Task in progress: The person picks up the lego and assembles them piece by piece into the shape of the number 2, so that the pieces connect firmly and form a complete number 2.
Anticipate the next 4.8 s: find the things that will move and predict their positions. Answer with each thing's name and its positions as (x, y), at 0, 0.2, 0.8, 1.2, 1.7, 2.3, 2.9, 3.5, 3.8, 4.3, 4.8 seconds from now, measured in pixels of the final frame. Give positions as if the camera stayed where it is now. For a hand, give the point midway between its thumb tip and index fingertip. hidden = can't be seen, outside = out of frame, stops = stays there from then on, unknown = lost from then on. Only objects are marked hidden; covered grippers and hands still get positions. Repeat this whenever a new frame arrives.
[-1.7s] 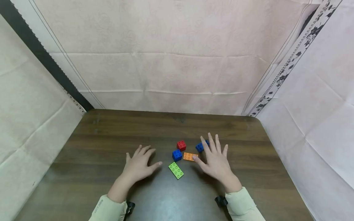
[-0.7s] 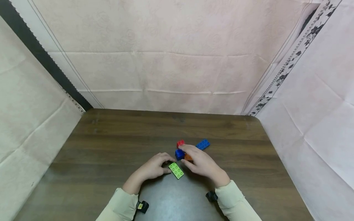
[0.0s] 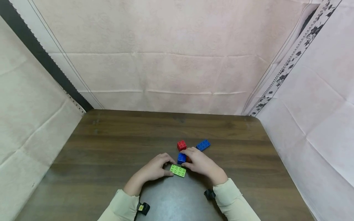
blue square lego brick: (181, 158) (181, 158) (177, 160) (177, 163) stops
right hand: (180, 159) (179, 159) (175, 162) (174, 164) stops

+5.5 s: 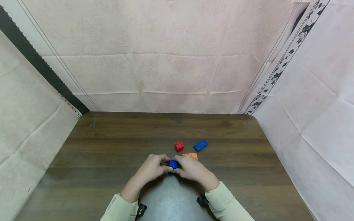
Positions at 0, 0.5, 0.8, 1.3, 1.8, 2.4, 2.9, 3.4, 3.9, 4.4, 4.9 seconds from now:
right hand: (171, 167) (171, 166) (171, 166) (171, 167) (171, 167) (171, 168) (171, 167) (170, 166) (176, 163) (187, 153) (196, 144)

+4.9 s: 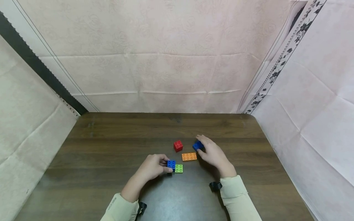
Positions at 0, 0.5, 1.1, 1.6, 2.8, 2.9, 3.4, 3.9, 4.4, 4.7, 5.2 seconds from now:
blue long lego piece: (199, 145) (200, 148) (199, 148) (195, 148) (180, 158) (178, 159) (176, 161) stops
right hand: (195, 144) (197, 148) (196, 150) (192, 149) (175, 159) (175, 160) (172, 162) (171, 163) (171, 165) stops

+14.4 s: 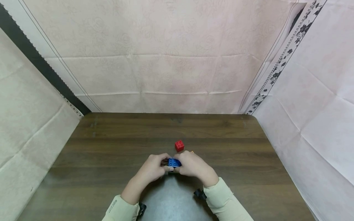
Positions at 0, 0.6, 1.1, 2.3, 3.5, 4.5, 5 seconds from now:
red square lego brick: (179, 145) (179, 145) (179, 145) (180, 146) (181, 147) (183, 149) (184, 154)
right hand: (174, 168) (173, 168) (177, 156) (176, 147) (177, 148) (179, 152) (180, 157)

